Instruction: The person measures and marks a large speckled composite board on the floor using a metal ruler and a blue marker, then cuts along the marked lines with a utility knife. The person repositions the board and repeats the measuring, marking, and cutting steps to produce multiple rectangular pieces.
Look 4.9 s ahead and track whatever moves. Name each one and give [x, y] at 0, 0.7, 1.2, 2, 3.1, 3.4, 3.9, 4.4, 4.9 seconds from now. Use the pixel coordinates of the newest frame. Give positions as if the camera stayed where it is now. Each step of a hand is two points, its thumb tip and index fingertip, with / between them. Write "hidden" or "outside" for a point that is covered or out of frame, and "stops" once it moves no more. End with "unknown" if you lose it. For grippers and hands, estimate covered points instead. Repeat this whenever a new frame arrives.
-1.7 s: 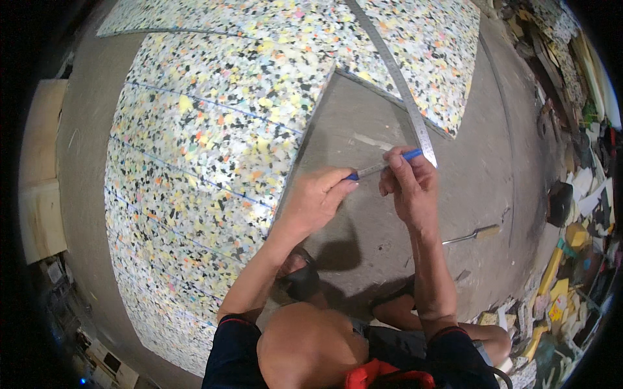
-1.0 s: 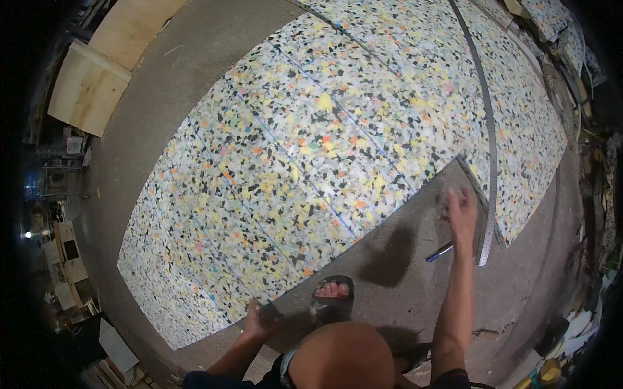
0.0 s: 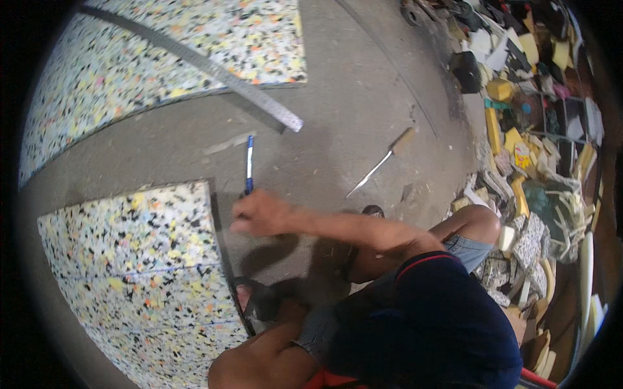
long knife with wooden handle: [384, 159] [399, 166] [317, 137] [117, 275] [108, 280] [109, 278] [107, 281] [111, 279] [112, 281]
speckled foam sheet with blue lines: [141, 287] [177, 313] [187, 349] [179, 319] stops
left hand: [207, 354]/[198, 367] [206, 290]/[180, 302] [151, 311]/[143, 316] [79, 297]/[81, 297] stops
right hand: [244, 233]/[248, 220] [400, 161]/[400, 156] [334, 183]/[318, 164] [152, 301]/[130, 298] [139, 296]/[114, 303] [141, 296]/[116, 304] stops

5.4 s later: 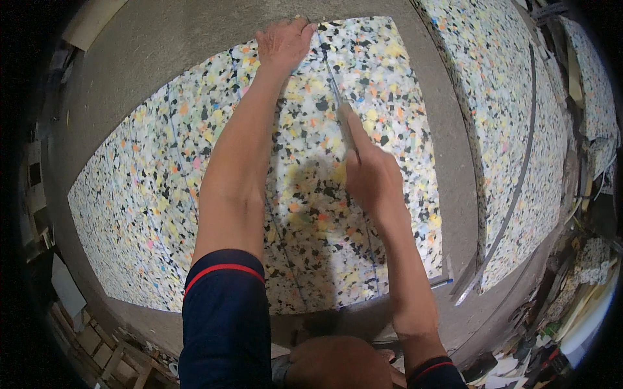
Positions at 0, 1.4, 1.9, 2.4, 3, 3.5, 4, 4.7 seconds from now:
long knife with wooden handle: [339, 95] [341, 104] [344, 117] [352, 137] [360, 178] [362, 186] [363, 194] [372, 256]
speckled foam sheet with blue lines: [253, 175] [250, 175] [248, 176] [250, 176] [248, 178] [246, 184] [247, 181] [245, 186]
left hand: [312, 29]/[302, 26] [317, 39]/[295, 15] [310, 44]/[291, 14] [311, 45]/[293, 10] [309, 39]/[285, 4] [308, 34]/[284, 0] [305, 28]/outside [292, 20]/outside
right hand: [359, 153]/[353, 107] [358, 165]/[359, 118] [362, 181]/[362, 137] [366, 200]/[369, 157] [373, 239]/[376, 200] [373, 244]/[376, 211] [375, 249]/[378, 218] [375, 294]/[384, 271]

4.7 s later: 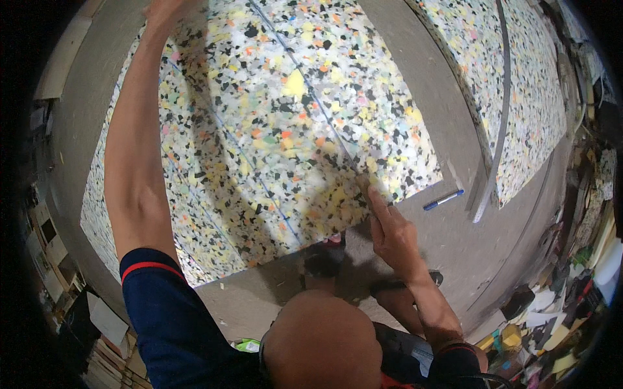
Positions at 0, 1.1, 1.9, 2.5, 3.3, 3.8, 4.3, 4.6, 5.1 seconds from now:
long knife with wooden handle: [356, 170] [371, 204] [374, 215] [380, 228] [373, 215] [381, 233] [369, 224] [370, 221] [375, 249]
speckled foam sheet with blue lines: [219, 136] [232, 149] [239, 158] [243, 156] [247, 153] [245, 158] [247, 155] [244, 152] [233, 173]
left hand: outside outside [293, 102]/[297, 60] [291, 102]/[293, 59] [301, 111]/[300, 73] [298, 109]/[293, 74] [299, 109]/[287, 74] [294, 111]/[288, 78] [285, 116]/[279, 76]
right hand: [374, 215]/[373, 183] [390, 251]/[390, 226] [393, 260]/[390, 234] [396, 276]/[397, 246] [389, 259]/[388, 233] [395, 279]/[399, 251] [387, 265]/[387, 245] [386, 259]/[385, 240] [397, 287]/[402, 268]

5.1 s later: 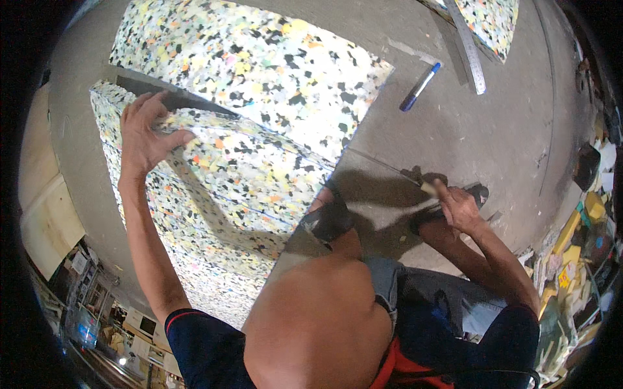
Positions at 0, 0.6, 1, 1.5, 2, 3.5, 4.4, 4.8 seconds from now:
long knife with wooden handle: [399, 171] [420, 153] [420, 153] [420, 153] [422, 144] [156, 132] [114, 126] [112, 134]
speckled foam sheet with blue lines: [200, 209] [188, 211] [181, 200] [169, 179] [175, 204] [177, 213] [184, 173] [184, 173]
narrow speckled foam strip: [258, 66] [257, 56] [256, 5] hidden [567, 44] stops
left hand: [191, 139]/[161, 118] [198, 129]/[163, 116] [211, 109]/[184, 83] [181, 104]/[161, 93] [189, 113]/[164, 101] [162, 169]/[149, 171] [90, 116]/[96, 117] [89, 117]/[96, 117]
right hand: [444, 203]/[437, 181] [358, 90]/[363, 71] [381, 28]/[383, 30] unknown

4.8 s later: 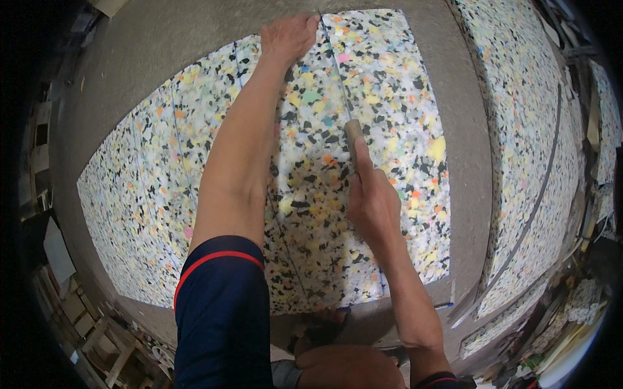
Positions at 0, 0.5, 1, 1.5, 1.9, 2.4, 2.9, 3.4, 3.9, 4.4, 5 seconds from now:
long knife with wooden handle: [347, 105] [342, 86] [345, 94] [344, 94] [352, 102] [352, 110] [355, 119] [360, 146] [366, 167] [364, 189] [377, 223]
left hand: [314, 19]/[303, 22] [313, 21]/[306, 21] [317, 21]/[307, 20] [316, 21]/[306, 19] [317, 21]/[305, 19] [316, 22]/[307, 16] [318, 24]/[305, 18] [314, 20]/[300, 15] [315, 25]/[292, 10] [314, 30]/[292, 1] [309, 27]/outside
right hand: [362, 177]/[363, 132] [358, 159]/[357, 105] [362, 162]/[362, 116] [362, 165]/[361, 120] [373, 177]/[371, 123] [373, 184]/[373, 134] [375, 192]/[374, 142] [377, 213]/[379, 167] [380, 230]/[383, 187] [380, 249]/[380, 212] [381, 270]/[390, 236]

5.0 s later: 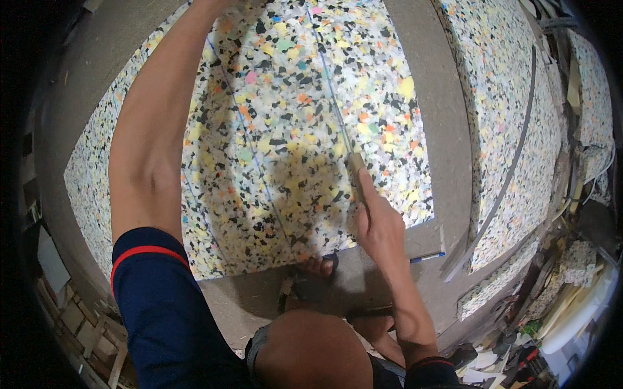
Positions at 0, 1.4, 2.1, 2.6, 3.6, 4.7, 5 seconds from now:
long knife with wooden handle: [349, 142] [356, 176] [363, 222] [365, 234] [364, 241] [367, 257] [356, 233]
speckled foam sheet with blue lines: [238, 131] [245, 143] [247, 155] [233, 142] [257, 170] stops
left hand: outside outside outside outside [317, 137]/[334, 99] [315, 139]/[322, 99] [311, 138]/[319, 99]
right hand: [362, 207]/[367, 167] [365, 227]/[365, 195] [373, 268]/[376, 242] [373, 280]/[375, 254] [373, 287]/[376, 263] [373, 306]/[380, 283] [364, 275]/[368, 250]

